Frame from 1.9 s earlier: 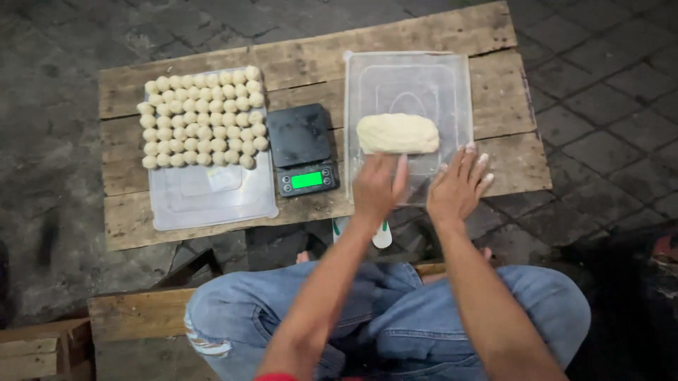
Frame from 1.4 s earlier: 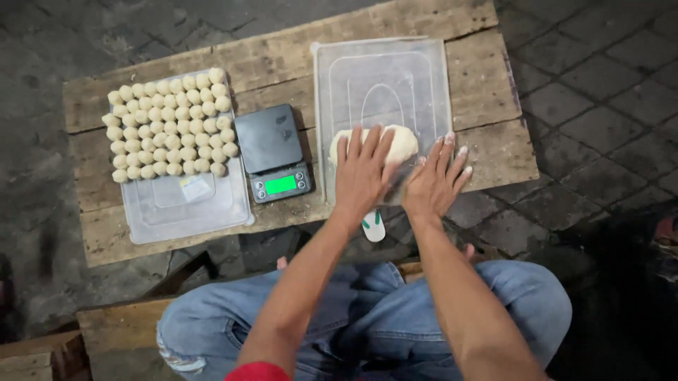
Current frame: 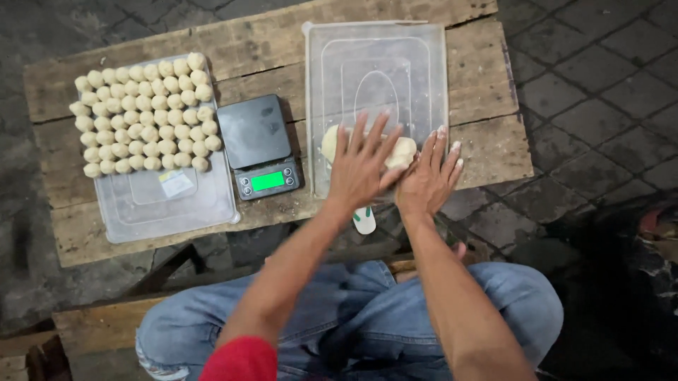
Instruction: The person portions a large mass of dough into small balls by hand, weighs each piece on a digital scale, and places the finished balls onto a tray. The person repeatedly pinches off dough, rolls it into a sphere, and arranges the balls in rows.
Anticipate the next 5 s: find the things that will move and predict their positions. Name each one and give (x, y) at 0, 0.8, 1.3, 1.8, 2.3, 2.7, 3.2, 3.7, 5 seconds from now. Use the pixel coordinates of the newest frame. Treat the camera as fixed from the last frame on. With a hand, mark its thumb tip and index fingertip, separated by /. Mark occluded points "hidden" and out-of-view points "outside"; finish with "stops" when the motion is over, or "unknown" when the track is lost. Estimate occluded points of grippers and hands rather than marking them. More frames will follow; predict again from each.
large dough mass: (369, 148) (364, 160) (375, 132) (369, 139) (360, 156) (330, 147) (307, 143) (369, 151) (364, 132)
left hand: (406, 169)/(400, 129) (399, 195)/(390, 156) (398, 141)/(377, 105) (391, 165)/(397, 123) (391, 181)/(398, 134) (349, 161)/(329, 127) (314, 142)/(269, 111) (377, 162)/(354, 130) (349, 117)/(357, 113)
right hand: (417, 155)/(433, 134) (429, 163)/(444, 139) (428, 162)/(441, 139) (427, 160)/(439, 137) (421, 157)/(432, 136) (423, 159)/(432, 135) (421, 158)/(436, 137) (422, 159)/(436, 135) (369, 127)/(366, 114)

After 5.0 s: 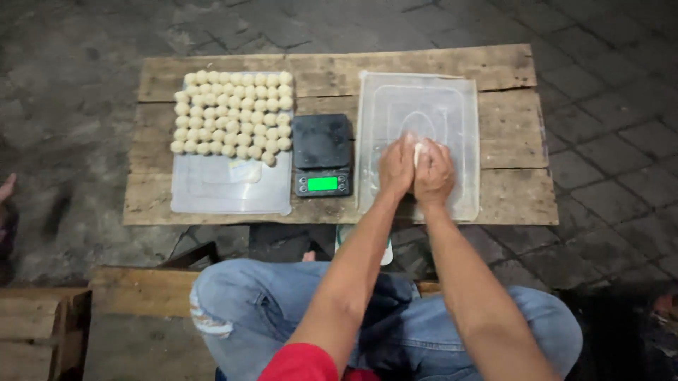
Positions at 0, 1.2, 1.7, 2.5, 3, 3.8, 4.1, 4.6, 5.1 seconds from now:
large dough mass: (417, 156) (409, 166) (416, 165) (415, 161) (417, 160) (412, 162) stops
small dough piece: hidden hidden hidden hidden (441, 164) (392, 144) (336, 129) (315, 137) (315, 137)
left hand: (409, 140)/(412, 140) (411, 184)/(397, 153) (413, 199)/(406, 158) (415, 193)/(419, 163) (414, 189)/(417, 162) (391, 145)/(386, 137) (331, 131)/(328, 126) (355, 138)/(353, 130) (405, 187)/(411, 165)
right hand: (423, 151)/(422, 141) (414, 156)/(413, 144) (425, 184)/(429, 155) (419, 175)/(428, 163) (439, 160)/(447, 152) (427, 157)/(436, 130) (451, 144)/(460, 131) (438, 171)/(446, 159) (428, 187)/(440, 172)

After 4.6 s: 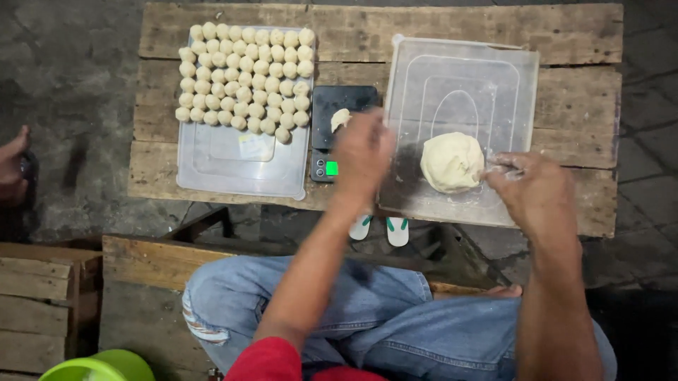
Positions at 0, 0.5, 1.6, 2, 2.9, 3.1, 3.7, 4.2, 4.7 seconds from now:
left hand: (387, 127)/(386, 116) (440, 186)/(451, 162) (437, 166)/(435, 142) (356, 137)/(351, 123) (337, 121)/(336, 123) (339, 125)/(335, 117) (346, 144)/(337, 141) (310, 136)/(304, 133) (359, 194)/(357, 183)
right hand: (484, 175)/(496, 159) (465, 187)/(483, 169) (462, 166)/(467, 128) (447, 164)/(458, 133) (468, 155)/(477, 139) (479, 154)/(488, 139) (478, 161)/(486, 156) (476, 157)/(486, 149) (471, 169)/(475, 153)

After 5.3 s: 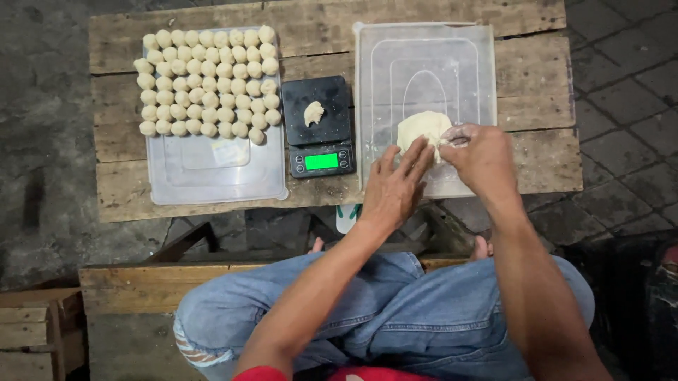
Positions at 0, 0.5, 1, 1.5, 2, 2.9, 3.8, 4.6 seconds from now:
left hand: (418, 182)/(430, 147) (421, 178)/(419, 147) (400, 144)/(392, 129) (310, 110)/(306, 107) (273, 105)/(267, 90) (370, 231)/(377, 235) (214, 350)/(215, 303) (275, 176)/(279, 153)
right hand: (436, 150)/(447, 139) (470, 107)/(481, 97) (426, 147)/(429, 107) (436, 139)/(444, 109) (453, 131)/(457, 122) (431, 138)/(448, 136) (424, 139)/(436, 136) (316, 113)/(317, 101)

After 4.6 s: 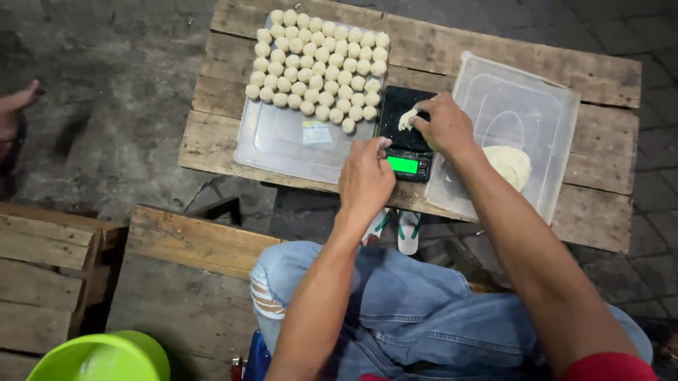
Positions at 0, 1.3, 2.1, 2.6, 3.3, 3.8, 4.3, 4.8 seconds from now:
small dough piece: (408, 119) (449, 163) (479, 177) hidden hidden hidden hidden (317, 88)
left hand: (381, 163)/(389, 144) (440, 167)/(439, 154) (475, 141)/(491, 144) (488, 133)/(512, 139) (462, 126)/(492, 112) (486, 177)/(485, 179) (489, 161)/(493, 169) (331, 102)/(327, 84)
right hand: (413, 120)/(414, 110) (472, 175)/(489, 149) (487, 181)/(517, 143) (471, 198)/(479, 166) (462, 191)/(474, 159) (479, 183)/(484, 139) (492, 168)/(505, 119) (591, 130)/(604, 103)

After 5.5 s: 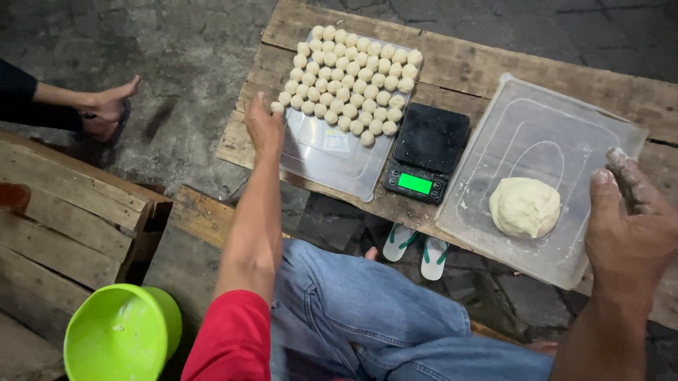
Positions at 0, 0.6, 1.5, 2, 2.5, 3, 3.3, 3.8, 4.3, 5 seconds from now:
large dough mass: (524, 207) (524, 207) (534, 205) (545, 207) (566, 217) (566, 217) (566, 217) (566, 217) (566, 217) (555, 208)
small dough piece: hidden hidden hidden (593, 212) (560, 213) (528, 202) (497, 171) (439, 132) (444, 124) (444, 124)
left hand: (277, 113)/(263, 94) (378, 120)/(367, 87) (531, 230)/(543, 207) (525, 234)/(544, 203) (557, 219)/(555, 191) (514, 199)/(505, 182) (490, 166)/(482, 156) (430, 133)/(427, 126) (436, 141)/(428, 139) (532, 233)/(550, 214)
right hand: (602, 175)/(617, 157) (545, 237)/(567, 216) (527, 223)/(550, 217) (581, 216)/(592, 206) (622, 217)/(556, 203) (558, 224)/(557, 206) (578, 213)/(593, 204) (589, 218)/(591, 210) (573, 225)/(578, 221) (537, 220)/(545, 224)

